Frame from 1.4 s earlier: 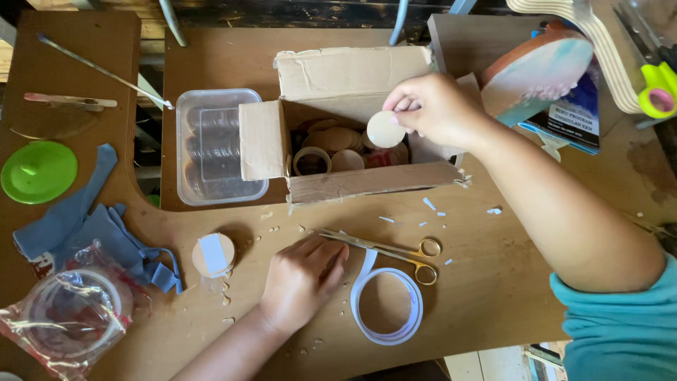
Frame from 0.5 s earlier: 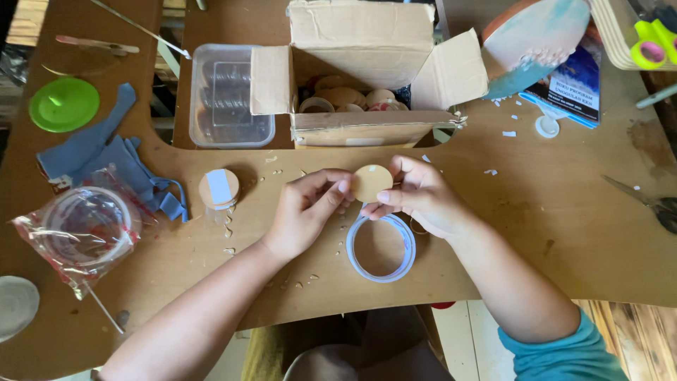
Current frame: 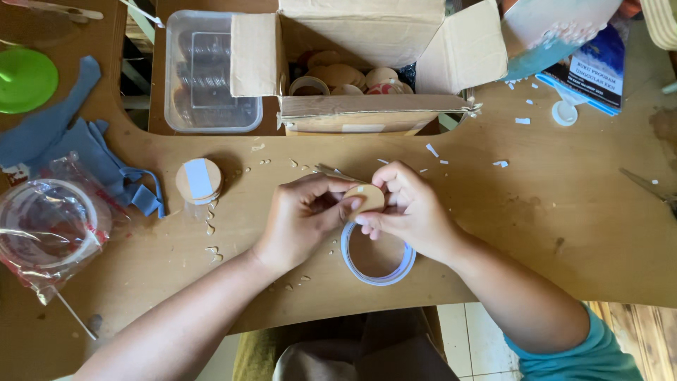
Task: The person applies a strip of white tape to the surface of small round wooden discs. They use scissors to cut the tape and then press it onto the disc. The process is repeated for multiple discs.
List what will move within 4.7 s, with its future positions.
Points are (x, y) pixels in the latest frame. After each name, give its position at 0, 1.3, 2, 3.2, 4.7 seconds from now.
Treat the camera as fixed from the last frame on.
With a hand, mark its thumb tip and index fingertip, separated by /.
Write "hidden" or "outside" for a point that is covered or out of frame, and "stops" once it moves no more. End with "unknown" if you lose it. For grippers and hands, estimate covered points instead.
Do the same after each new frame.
round wooden disc: (364, 199) (366, 190) (364, 192) (341, 172) (361, 173)
left hand: (361, 198)/(361, 184) (348, 193)/(352, 170) (340, 182)/(352, 170) (319, 167)/(324, 158) (355, 203)/(352, 189)
right hand: (361, 220)/(369, 194) (366, 203)/(375, 172) (386, 189)/(379, 178) (382, 216)/(373, 205) (363, 207)/(370, 206)

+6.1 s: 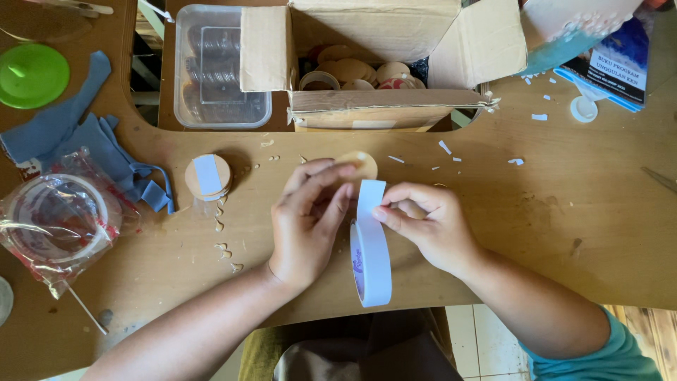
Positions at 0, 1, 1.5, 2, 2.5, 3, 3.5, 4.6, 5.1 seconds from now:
round wooden disc: (355, 167) (365, 179) (368, 185) (367, 188) (367, 189) (362, 186) (361, 180) (367, 188) (366, 188)
white tape roll: (370, 262) (374, 269) (379, 269) (372, 271) (354, 262) (369, 265) (397, 264) (404, 269) (404, 269)
left hand: (347, 187)/(350, 168) (349, 185)/(360, 158) (347, 189)/(365, 166) (356, 194)/(368, 169) (361, 193)/(371, 171) (358, 202)/(360, 167) (347, 189)/(359, 157) (357, 193)/(365, 170) (356, 195)/(366, 172)
right hand: (376, 212)/(379, 211) (376, 208)/(370, 210) (378, 205)/(371, 210) (380, 204)/(375, 208) (378, 204)/(372, 212) (388, 196)/(380, 203) (396, 199)/(384, 207) (384, 200)/(376, 208) (382, 199)/(374, 210)

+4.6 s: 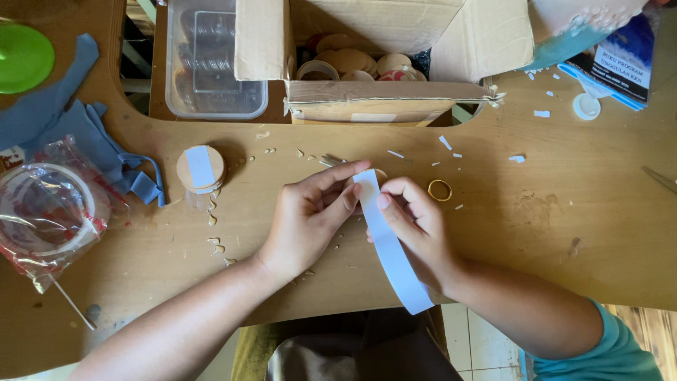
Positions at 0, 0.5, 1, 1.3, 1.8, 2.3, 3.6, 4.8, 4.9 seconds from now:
white tape roll: (403, 267) (403, 267) (403, 267) (403, 267) (404, 267) (404, 266) (384, 275) (378, 269) (366, 265)
left hand: (356, 188)/(365, 165) (355, 190)/(366, 166) (354, 190)/(365, 166) (357, 189)/(366, 165) (355, 190)/(365, 168) (354, 188)/(366, 167) (365, 185)/(365, 182) (373, 185)/(374, 174) (372, 183)/(373, 172)
right hand: (383, 195)/(375, 204) (382, 195)/(373, 205) (382, 197)/(373, 205) (382, 197)/(374, 207) (385, 195)/(377, 205) (381, 194)/(375, 202) (372, 205)/(365, 214) (370, 192)/(362, 191) (370, 191)/(362, 189)

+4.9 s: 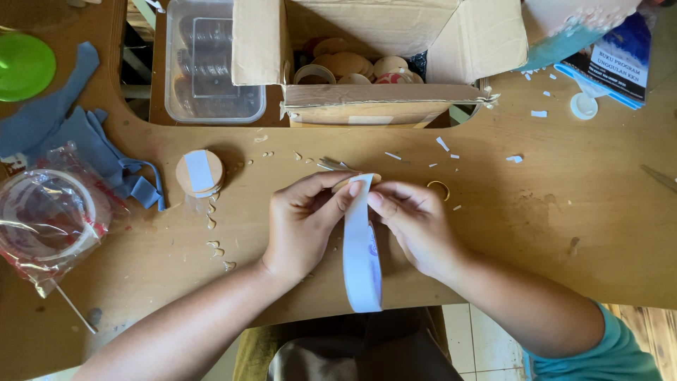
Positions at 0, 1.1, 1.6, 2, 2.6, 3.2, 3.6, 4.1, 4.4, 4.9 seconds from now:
round wooden disc: (358, 183) (353, 182) (363, 186) (375, 178) (379, 173) (382, 183) (385, 186) stops
white tape roll: (363, 267) (354, 271) (358, 276) (358, 268) (359, 265) (367, 273) (374, 280) stops
left hand: (368, 185)/(368, 174) (354, 178)/(356, 168) (370, 193)/(357, 161) (377, 196)/(374, 202) (373, 205)/(374, 202) (382, 210)/(382, 207) (382, 214)/(381, 220) (383, 216)/(382, 222) (386, 220)/(384, 222) (385, 215)/(384, 216)
right hand: (367, 193)/(359, 190) (364, 197)/(372, 184) (384, 188)/(383, 179) (396, 180)/(396, 174) (398, 178)/(401, 174) (395, 169)/(392, 168) (380, 182)/(390, 176) (388, 171)/(385, 177) (393, 170)/(386, 173) (381, 187)/(389, 181)

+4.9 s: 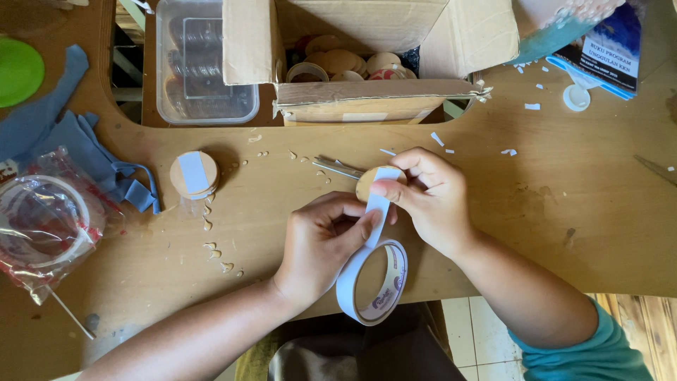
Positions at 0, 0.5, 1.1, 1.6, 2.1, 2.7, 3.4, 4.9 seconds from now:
left hand: (380, 213)/(380, 213) (374, 211)/(374, 216) (383, 214)/(382, 215) (383, 218)/(381, 221) (371, 213)/(372, 216) (375, 212)/(372, 214) (373, 208)/(372, 212) (372, 212)/(366, 205)
right hand: (376, 184)/(384, 178) (369, 196)/(382, 170) (386, 172)/(385, 170) (376, 180)/(385, 177) (365, 197)/(374, 176) (372, 194)/(378, 177) (364, 200)/(359, 172) (371, 198)/(369, 170)

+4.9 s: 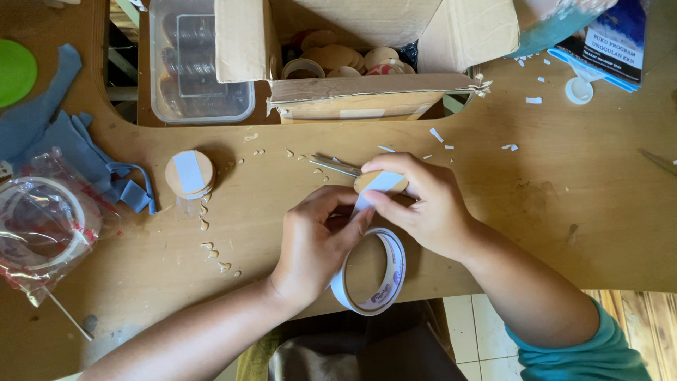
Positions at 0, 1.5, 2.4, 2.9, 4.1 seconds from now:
round wooden disc: (381, 182) (384, 175) (377, 168) (374, 158) (370, 162)
white tape roll: (368, 271) (363, 272) (362, 281) (365, 278) (377, 283)
left hand: (370, 209)/(364, 202) (364, 236)/(358, 173) (373, 217)/(351, 191) (374, 208)/(377, 169) (369, 209)/(375, 173)
right hand: (369, 196)/(366, 166) (394, 182)/(402, 168) (385, 176)/(387, 159) (390, 165)/(377, 146) (385, 165)/(374, 150)

